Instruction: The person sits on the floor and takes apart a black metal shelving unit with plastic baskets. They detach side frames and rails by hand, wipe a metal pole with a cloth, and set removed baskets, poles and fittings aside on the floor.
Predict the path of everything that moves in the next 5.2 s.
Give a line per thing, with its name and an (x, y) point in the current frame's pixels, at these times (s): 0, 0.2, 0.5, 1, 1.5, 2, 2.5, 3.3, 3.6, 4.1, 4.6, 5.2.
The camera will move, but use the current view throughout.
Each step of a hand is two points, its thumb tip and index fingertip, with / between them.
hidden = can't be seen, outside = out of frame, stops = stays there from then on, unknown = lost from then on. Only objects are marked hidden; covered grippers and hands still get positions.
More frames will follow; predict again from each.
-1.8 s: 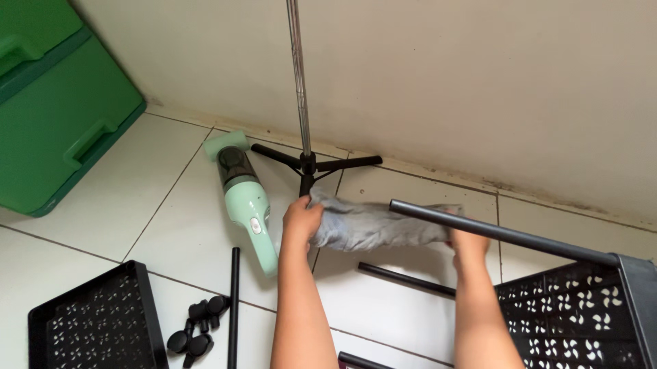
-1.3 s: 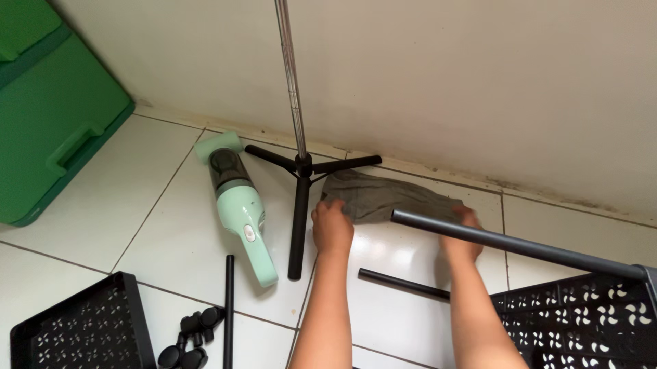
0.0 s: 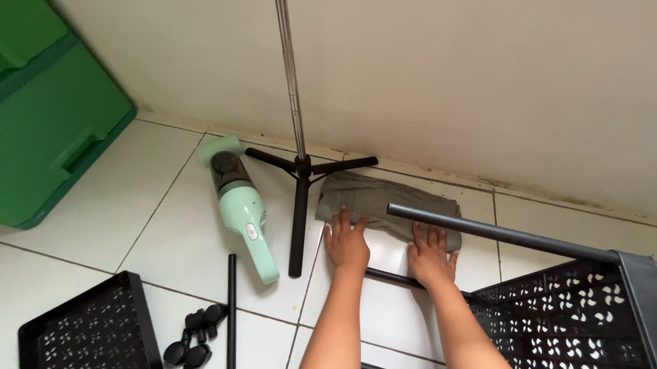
black shelving unit with baskets: (575, 313) (575, 313) (575, 313) (575, 313) outside outside outside outside outside outside outside (566, 362)
short black pole: (500, 234) (500, 234) (500, 234) (500, 234) (500, 234) (409, 268) (396, 265) (386, 260) (387, 262) (382, 259) (394, 275) (274, 300)
left hand: (354, 237)/(364, 218) (365, 239)/(371, 222) (386, 260)/(385, 240) (426, 351)/(424, 321) outside outside/(546, 356) (535, 336)/(495, 314) (523, 296)/(464, 296) (510, 290)/(457, 292) (505, 285)/(452, 282) (476, 288)/(422, 287) (283, 349)/(237, 314)
right hand: (411, 243)/(417, 223) (402, 245)/(408, 217) (393, 271)/(393, 237) (432, 368)/(436, 319) outside outside (523, 321)/(525, 304) (532, 336)/(521, 309) (529, 337)/(522, 313) (517, 337)/(522, 308) (535, 342)/(533, 312) (346, 365)/(371, 346)

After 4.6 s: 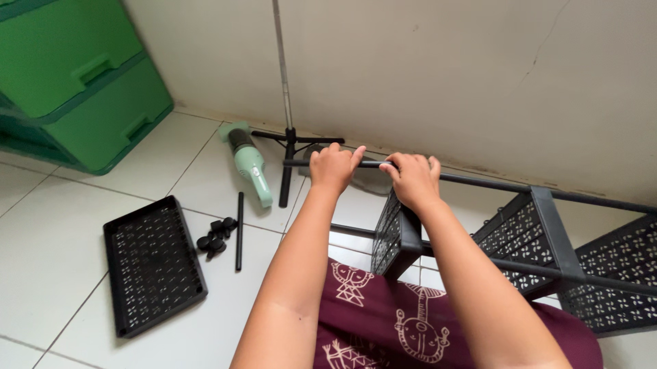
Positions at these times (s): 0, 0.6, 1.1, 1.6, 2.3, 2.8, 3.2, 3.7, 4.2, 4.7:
black shelving unit with baskets: (526, 246) (437, 228) (437, 228) (437, 228) (437, 228) (437, 228) (437, 228) (437, 228) (516, 244) (511, 242)
short black pole: (337, 164) (280, 163) (238, 225) (250, 220) (235, 225) (227, 220) (232, 233) stops
short black pole: (239, 232) (239, 232) (239, 232) (239, 232) (224, 223) (225, 233) stops
left hand: (363, 149)/(346, 161) (283, 174)/(264, 157) (241, 236)/(226, 216) (257, 251)/(249, 232) (250, 244)/(242, 229) (255, 236)/(252, 227) (267, 231)/(267, 219) (327, 190)/(324, 180) (414, 206)/(409, 202) (397, 192)/(393, 188)
right hand: (383, 166)/(389, 162) (307, 171)/(319, 171) (252, 245)/(257, 235) (255, 242)/(263, 236) (255, 242)/(262, 236) (260, 245)/(259, 236) (278, 238)/(271, 215) (329, 195)/(334, 177) (421, 219)/(429, 218) (413, 218)/(419, 230)

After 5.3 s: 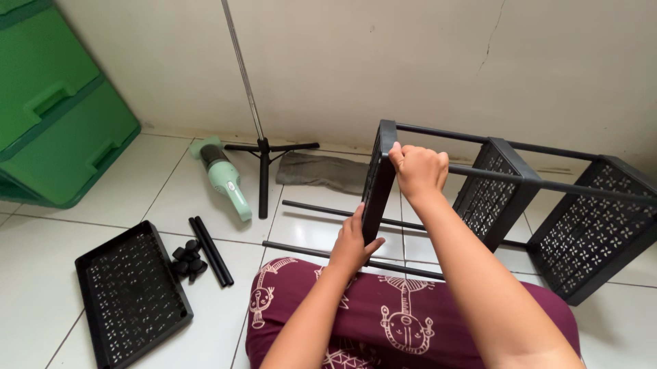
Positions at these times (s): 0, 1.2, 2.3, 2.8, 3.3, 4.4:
black shelving unit with baskets: (493, 195) (465, 217) (482, 198) (477, 197) (468, 207) (468, 213)
short black pole: (321, 209) (321, 209) (321, 209) (321, 209) (283, 224) (286, 219)
left hand: (383, 240)/(360, 203) (384, 220)/(367, 219) (383, 218)/(357, 195) (383, 196)/(355, 189) (361, 194)/(344, 200) (345, 206)/(332, 219)
right hand: (394, 144)/(403, 166) (371, 257)/(386, 249) (376, 166)/(387, 151) (379, 173)/(378, 156) (365, 201)/(360, 185) (347, 228)/(348, 218)

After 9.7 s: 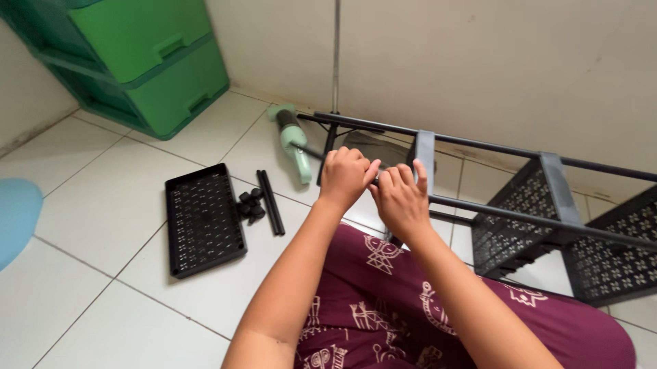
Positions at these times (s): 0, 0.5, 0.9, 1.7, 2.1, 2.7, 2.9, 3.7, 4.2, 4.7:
black shelving unit with baskets: (529, 217) (529, 217) (529, 217) (529, 217) (529, 217) (529, 217) (529, 217) (519, 204) (522, 204) (524, 206)
short black pole: (341, 165) (267, 149) (240, 180) (257, 198) (263, 196) (275, 186) (273, 174) (297, 171) stops
short black pole: (365, 124) (365, 124) (365, 124) (365, 124) (365, 124) (365, 124) (365, 124) (365, 124) (354, 136) (353, 138)
left hand: (377, 162)/(366, 170) (289, 164)/(266, 153) (265, 196)/(253, 191) (283, 218)/(272, 211) (285, 219)/(266, 213) (289, 206)/(286, 199) (299, 191)/(298, 185) (366, 152)/(364, 141) (387, 147)/(386, 129) (394, 139)/(384, 136)
right hand: (371, 185)/(382, 180) (298, 180)/(311, 183) (270, 215)/(278, 214) (284, 231)/(278, 205) (283, 234)/(279, 206) (297, 206)/(291, 187) (309, 193)/(302, 176) (397, 146)/(410, 129) (393, 146)/(405, 139) (394, 142)/(401, 139)

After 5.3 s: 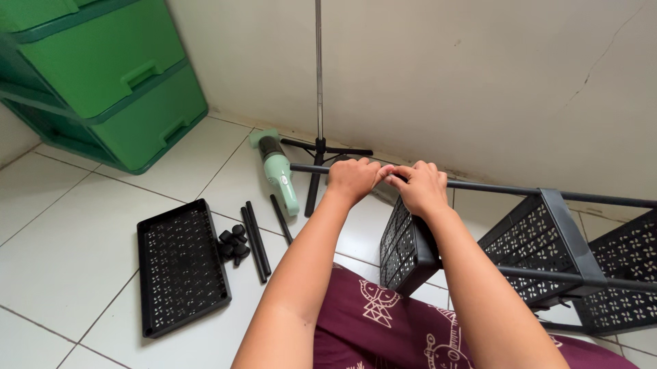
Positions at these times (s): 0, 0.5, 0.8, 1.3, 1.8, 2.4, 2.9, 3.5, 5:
black shelving unit with baskets: (539, 249) (539, 248) (539, 247) (540, 247) (542, 247) (545, 248) (543, 249) (542, 241) (413, 239)
short black pole: (283, 224) (283, 224) (283, 224) (283, 224) (283, 224) (283, 224) (283, 224) (283, 224) (257, 220)
short black pole: (343, 170) (343, 173) (344, 171) (344, 170) (344, 169) (343, 171) (342, 175) (325, 182) (272, 219)
left hand: (390, 168)/(370, 173) (385, 163)/(365, 183) (387, 162)/(366, 176) (389, 161)/(369, 172) (388, 162)/(367, 173) (386, 160)/(368, 169) (380, 162)/(368, 171) (360, 168)/(344, 182) (272, 250)/(263, 243)
right hand: (387, 178)/(393, 172) (385, 187)/(399, 177) (386, 180)/(397, 176) (387, 180)/(394, 176) (390, 181)/(394, 171) (388, 179)/(392, 174) (388, 180)/(390, 175) (376, 188)/(377, 176) (285, 250)/(286, 233)

